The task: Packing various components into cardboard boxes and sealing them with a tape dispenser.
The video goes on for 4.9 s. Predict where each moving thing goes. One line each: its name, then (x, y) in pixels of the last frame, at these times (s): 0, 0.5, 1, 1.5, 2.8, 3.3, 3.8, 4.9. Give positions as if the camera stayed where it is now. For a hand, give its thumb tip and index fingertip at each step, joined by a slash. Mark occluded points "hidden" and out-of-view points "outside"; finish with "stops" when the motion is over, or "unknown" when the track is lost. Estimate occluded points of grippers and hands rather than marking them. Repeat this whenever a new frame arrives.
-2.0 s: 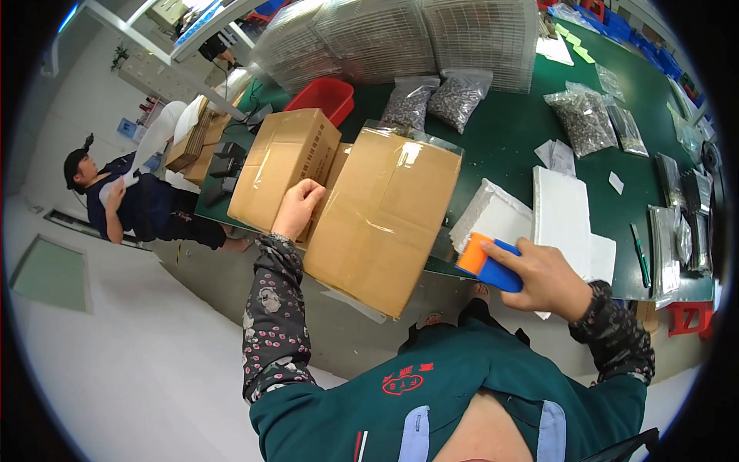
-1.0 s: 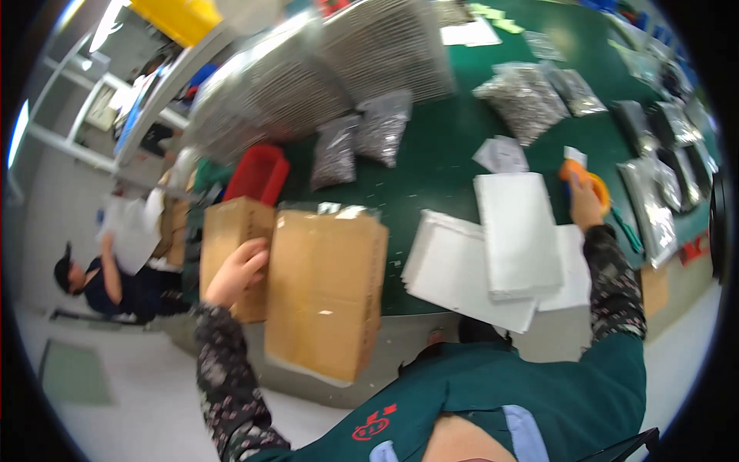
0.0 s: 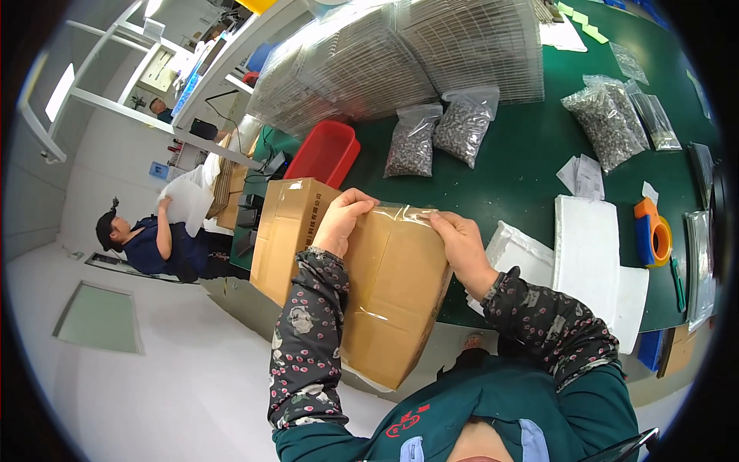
taped cardboard box: (393, 295) (394, 296) (400, 291) (401, 296) (378, 312) (380, 314) (388, 304) (385, 294)
left hand: (369, 203)/(373, 202) (369, 204)/(371, 207) (351, 192)/(357, 198) (321, 187)/(337, 194) (417, 400)/(431, 381) (406, 378)/(427, 382) (413, 368)/(436, 375) (357, 376)/(351, 338)
right hand: (432, 218)/(421, 220) (440, 225)/(428, 221) (388, 201)/(376, 198) (374, 161)/(352, 178) (316, 328)/(315, 324) (324, 337)/(329, 331) (335, 325)/(339, 326) (458, 229)/(460, 203)

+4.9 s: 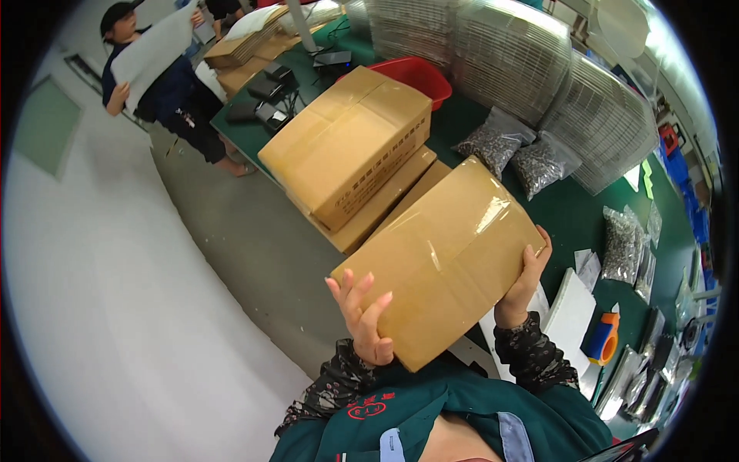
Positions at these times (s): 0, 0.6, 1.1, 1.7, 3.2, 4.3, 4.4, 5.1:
taped cardboard box: (439, 263) (417, 209) (444, 216) stops
stack of long white foam sheets: (570, 312) (570, 312) (570, 312) (544, 319) (543, 399) (523, 376) (529, 402) outside
stack of white foam sheets: (508, 330) (508, 330) (508, 330) (508, 330) (509, 265) (583, 352) (589, 371) (521, 453)
left hand: (386, 344)/(386, 295) (374, 276)/(372, 239) (364, 263)/(361, 224) (452, 372)/(462, 360) (487, 253)/(475, 246) (514, 391)/(521, 372) (520, 421)/(528, 394) (488, 414)/(490, 401)
right hand: (534, 247)/(535, 225) (495, 176)/(506, 160) (506, 328)/(518, 306) (549, 400)/(559, 399) (530, 449)/(536, 436) (509, 444)/(527, 420) (511, 461)/(525, 441) outside

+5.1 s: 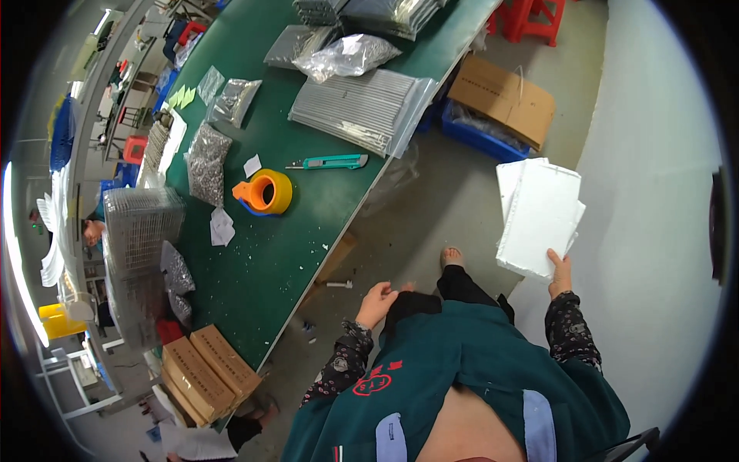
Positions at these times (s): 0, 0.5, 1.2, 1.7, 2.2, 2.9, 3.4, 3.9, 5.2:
orange and blue tape dispenser: (264, 193) (264, 193) (264, 193) (244, 184) (268, 110) stops
stack of long white foam sheets: (540, 219) (435, 204) hidden hidden hidden hidden hidden hidden hidden
stack of white foam sheets: (512, 191) (402, 190) hidden hidden hidden hidden hidden hidden hidden
teal utility knife: (331, 163) (331, 163) (331, 163) (331, 163) (331, 163) (310, 241) (291, 327) (310, 334) (309, 139)
left hand: (394, 295)/(387, 285) (356, 339)/(353, 335) (346, 275)/(341, 257) (260, 203)/(247, 198) (285, 157)/(267, 143) (319, 294)/(313, 286) (287, 330)/(285, 325) (291, 349)/(290, 348) (391, 351)/(382, 351)
right hand: (546, 250)/(553, 247) (449, 225)/(459, 218) (493, 267)/(493, 271) (528, 206)/(526, 204) (506, 188)/(500, 181) (338, 239)/(332, 228) (319, 314)/(308, 306) (335, 323)/(329, 314) (316, 333)/(284, 317)

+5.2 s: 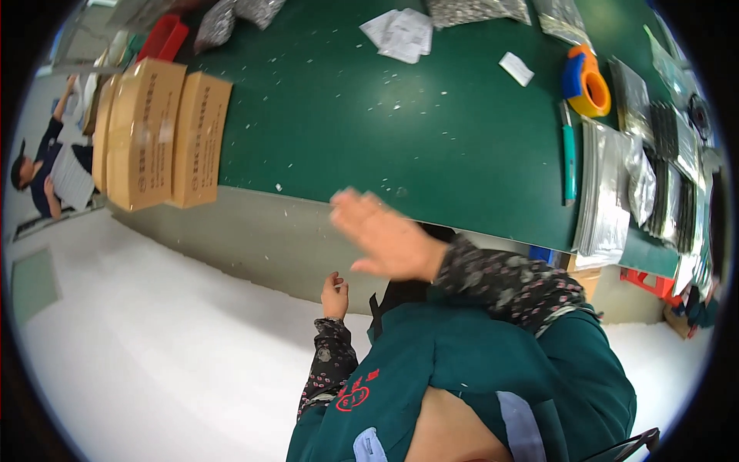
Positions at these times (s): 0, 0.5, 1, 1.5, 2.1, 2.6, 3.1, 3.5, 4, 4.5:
left hand: (344, 285)/(336, 274) (357, 304)/(352, 299) (358, 309)/(354, 304) (368, 303)/(364, 298) (365, 296)/(361, 291) (368, 296)/(364, 293) (331, 289)/(331, 288) (359, 307)/(361, 304) (337, 277)/(335, 274) (346, 295)/(344, 292)
right hand: (362, 257)/(350, 203) (366, 250)/(345, 213) (365, 171)/(358, 132) (342, 195)/(311, 168) (310, 65)/(307, 31) (290, 74)/(282, 47) (239, 67)/(222, 61) (216, 79)/(203, 71) (299, 124)/(270, 117) (252, 125)/(232, 107)

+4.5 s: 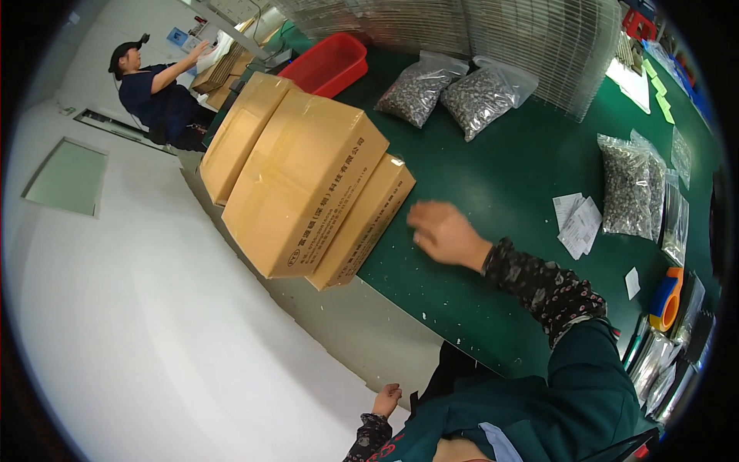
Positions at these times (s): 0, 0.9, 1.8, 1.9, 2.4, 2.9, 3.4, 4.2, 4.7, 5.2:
left hand: (400, 390)/(398, 385) (399, 387)/(397, 384) (394, 381)/(392, 377) (395, 379)/(393, 375) (390, 383)/(388, 380) (400, 376)/(398, 372) (398, 359)/(397, 353) (394, 377)/(392, 372) (400, 359)/(399, 353) (393, 360)/(392, 354)
right hand: (421, 235)/(408, 205) (455, 202)/(459, 167) (407, 195)/(397, 165) (421, 200)/(416, 164) (446, 183)/(442, 159) (444, 185)/(439, 154) (452, 240)/(448, 207) (445, 254)/(422, 238) (481, 294)/(486, 259) (490, 364)/(524, 334)

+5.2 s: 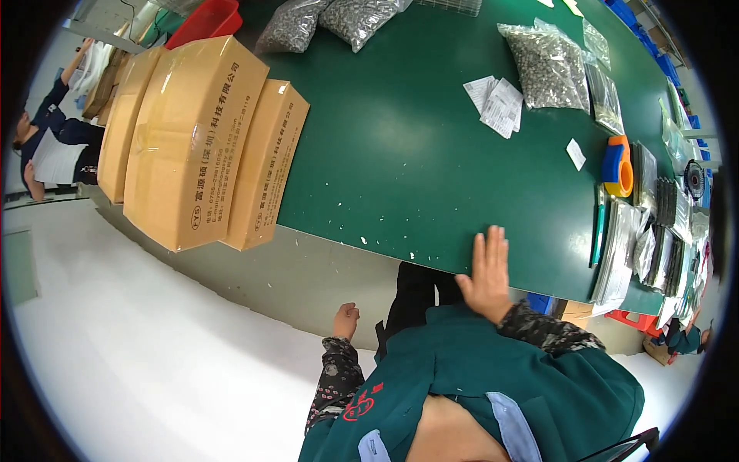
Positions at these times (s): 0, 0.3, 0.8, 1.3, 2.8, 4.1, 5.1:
white printed paper slip: (497, 105) (497, 105) (497, 105) (497, 105) (497, 105) (497, 105) (464, 140)
left hand: (356, 310)/(352, 305) (353, 309)/(350, 305) (363, 319)/(358, 314) (326, 278)/(309, 269) (374, 316)/(366, 310) (384, 307)/(382, 304) (381, 306)/(378, 302)
right hand: (454, 274)/(477, 231) (350, 293)/(332, 247) (333, 253)/(317, 212) (382, 191)/(374, 179) (370, 347)/(338, 347) (446, 210)/(433, 176) (468, 188)/(461, 165)

